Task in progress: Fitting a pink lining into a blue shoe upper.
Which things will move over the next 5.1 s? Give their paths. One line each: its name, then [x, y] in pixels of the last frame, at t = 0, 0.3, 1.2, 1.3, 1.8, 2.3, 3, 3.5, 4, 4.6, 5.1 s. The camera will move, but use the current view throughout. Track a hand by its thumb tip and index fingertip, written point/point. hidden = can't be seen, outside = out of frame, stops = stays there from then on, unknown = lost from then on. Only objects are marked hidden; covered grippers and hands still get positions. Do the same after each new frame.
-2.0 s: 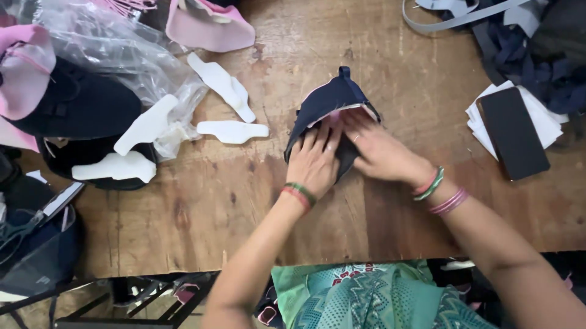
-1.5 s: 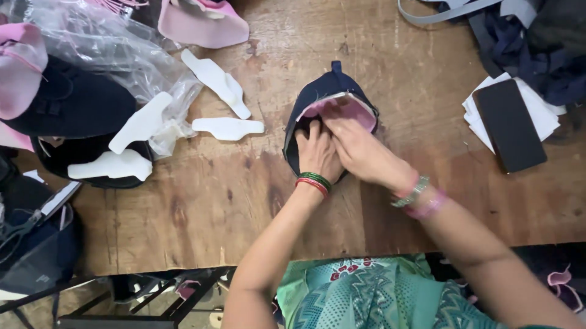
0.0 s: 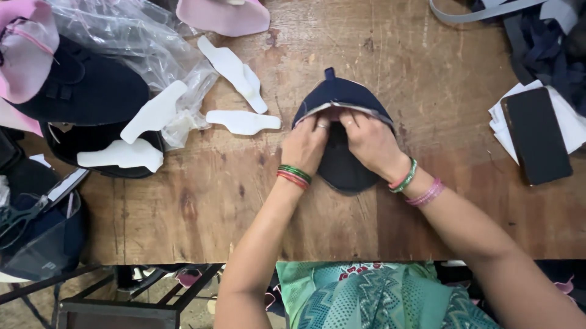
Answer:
navy shoe upper with pink lining: [342, 123] [343, 126] [346, 117] [348, 117] [346, 119] [356, 129] [365, 120] [374, 121] [364, 128] [338, 116] [348, 115]
left hand: [323, 131]/[320, 114] [332, 149]/[332, 129] [345, 127]/[346, 111] [341, 127]/[344, 114] [342, 122]/[348, 109] [344, 156]/[353, 135] [352, 168]/[361, 133] [298, 152]/[325, 142] [301, 149]/[322, 150] [354, 166]/[366, 148] [335, 131]/[336, 107]
right hand: [348, 128]/[338, 112] [354, 149]/[343, 124] [360, 133]/[357, 101] [359, 134]/[355, 104] [362, 127]/[361, 109] [379, 151]/[363, 133] [383, 151]/[371, 123] [400, 150]/[389, 125] [400, 144]/[401, 119] [357, 161]/[349, 147] [353, 157]/[357, 119]

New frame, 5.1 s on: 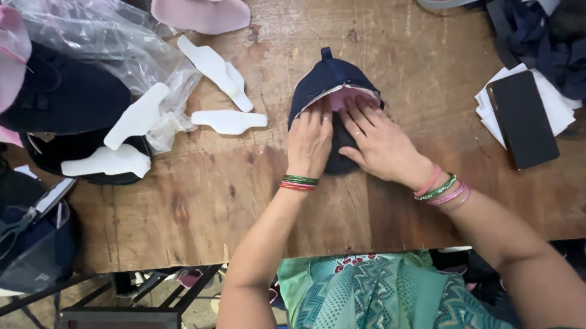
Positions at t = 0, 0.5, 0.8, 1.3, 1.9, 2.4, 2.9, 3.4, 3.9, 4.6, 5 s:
navy shoe upper with pink lining: [335, 105] [333, 101] [332, 108] [339, 103] [344, 104] [343, 116] [344, 117] [348, 111] [351, 107] [346, 110] [358, 106]
left hand: [323, 122]/[323, 98] [311, 125]/[314, 107] [316, 118]/[316, 110] [332, 134]/[327, 102] [324, 150]/[331, 130] [310, 133]/[310, 123] [323, 153]/[321, 120] [333, 158]/[340, 136] [347, 132]/[347, 111] [348, 140]/[348, 127] [368, 140]/[373, 122]
right hand: [343, 149]/[344, 109] [339, 121]/[321, 98] [335, 119]/[326, 97] [339, 130]/[331, 103] [339, 130]/[331, 109] [344, 125]/[327, 105] [343, 136]/[331, 114] [342, 137]/[330, 114] [352, 145]/[344, 122] [352, 152]/[354, 110] [410, 120]/[393, 116]

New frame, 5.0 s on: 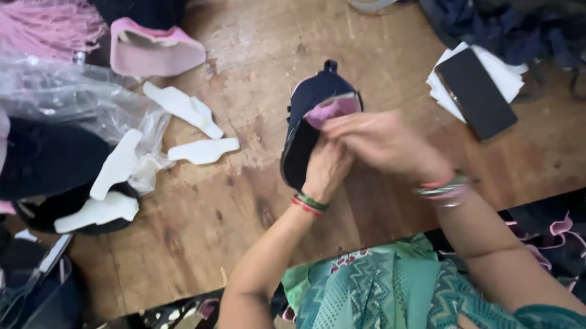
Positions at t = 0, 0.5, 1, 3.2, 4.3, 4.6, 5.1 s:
navy shoe upper with pink lining: [319, 117] [337, 109] [345, 102] hidden hidden hidden hidden
navy shoe upper with pink lining: [152, 35] [152, 35] [152, 35] [152, 35] [316, 35] [362, 64] [289, 147]
left hand: [339, 147]/[340, 129] [336, 137]/[347, 123] [344, 158]/[344, 134] [43, 150]/outside [247, 57]/[235, 59] [275, 139]/[280, 133] [257, 187]/[257, 142]
right hand: [363, 123]/[347, 122] [366, 129]/[356, 122] [366, 132]/[365, 126] [467, 139]/[466, 118] [342, 96]/[316, 79] [390, 95]/[363, 72] [348, 194]/[343, 150]

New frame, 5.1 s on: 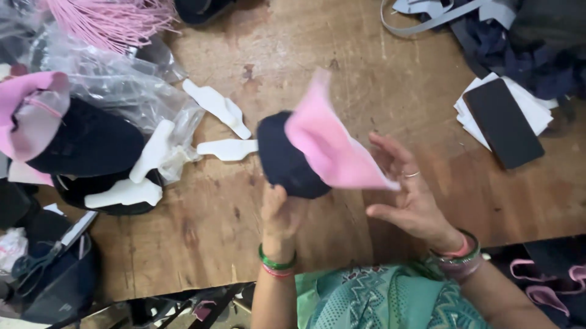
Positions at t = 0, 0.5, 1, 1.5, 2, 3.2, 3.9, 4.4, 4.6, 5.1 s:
navy shoe upper with pink lining: [313, 148] [338, 157] [338, 155] [328, 126] [326, 116] [337, 116] [334, 86] [320, 81] [322, 90] [333, 77]
left hand: [278, 185]/[283, 145] [330, 195]/[333, 172] [354, 206]/[358, 179] [341, 149]/[340, 135] [332, 131]/[338, 115] [346, 134]/[347, 124] [325, 135]/[325, 105] [357, 118]/[346, 90] [356, 116]/[344, 89] [359, 126]/[336, 97]
right hand: [364, 203]/[364, 160] [393, 165]/[376, 144] [341, 96]/[342, 100] [358, 156]/[345, 126] [347, 176]/[355, 168] [339, 176]/[336, 165] [327, 101]/[332, 88] [350, 69]/[350, 58] [343, 72]/[342, 63] [316, 88]/[311, 76]

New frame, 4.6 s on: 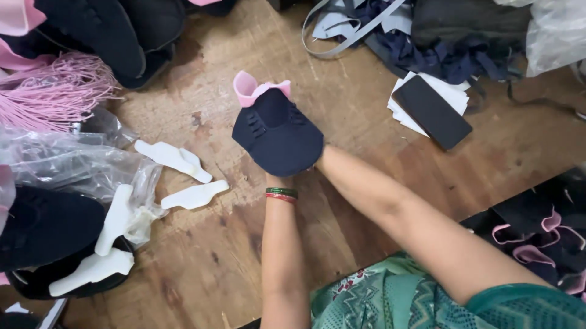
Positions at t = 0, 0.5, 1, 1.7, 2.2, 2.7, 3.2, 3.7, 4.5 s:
navy shoe upper with pink lining: [275, 126] [282, 113] [278, 126] [273, 158] [278, 163] [283, 138] [290, 149] [291, 121] [297, 105]
left hand: [313, 143]/[296, 120] [317, 153]/[290, 130] [291, 139]/[280, 127] [262, 178]/[253, 171] [289, 178]/[272, 156] [289, 173]/[280, 154] [297, 183]/[284, 162] [297, 140]/[292, 128] [282, 121]/[282, 111]
right hand: [290, 107]/[287, 98] [268, 127]/[260, 117] [288, 178]/[282, 153] [280, 193]/[272, 171] [298, 194]/[281, 163] [298, 171]/[283, 153] [254, 163]/[247, 147] [298, 173]/[289, 154] [302, 125]/[308, 125]

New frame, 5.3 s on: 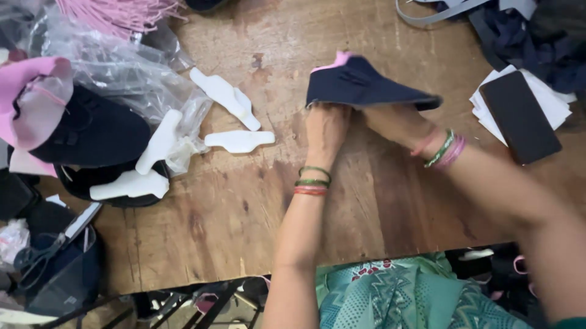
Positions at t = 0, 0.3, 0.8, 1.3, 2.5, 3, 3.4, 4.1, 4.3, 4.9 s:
navy shoe upper with pink lining: [359, 84] [356, 81] [362, 85] [357, 111] [387, 103] [383, 100] [383, 102] [383, 116] stops
left hand: [344, 109]/[339, 104] [345, 113]/[343, 98] [336, 112]/[336, 109] [353, 147]/[344, 128] [396, 123]/[386, 98] [359, 103]/[358, 89] [361, 113]/[362, 101] [386, 142]/[373, 109] [381, 138]/[369, 108] [370, 151]/[355, 124]
right hand: [356, 111]/[334, 92] [314, 97]/[313, 95] [342, 102]/[334, 83] [352, 159]/[353, 129] [387, 177]/[394, 172] [382, 122]/[370, 104] [380, 108]/[377, 102] [393, 138]/[377, 119] [390, 137]/[376, 116] [386, 141]/[368, 119]

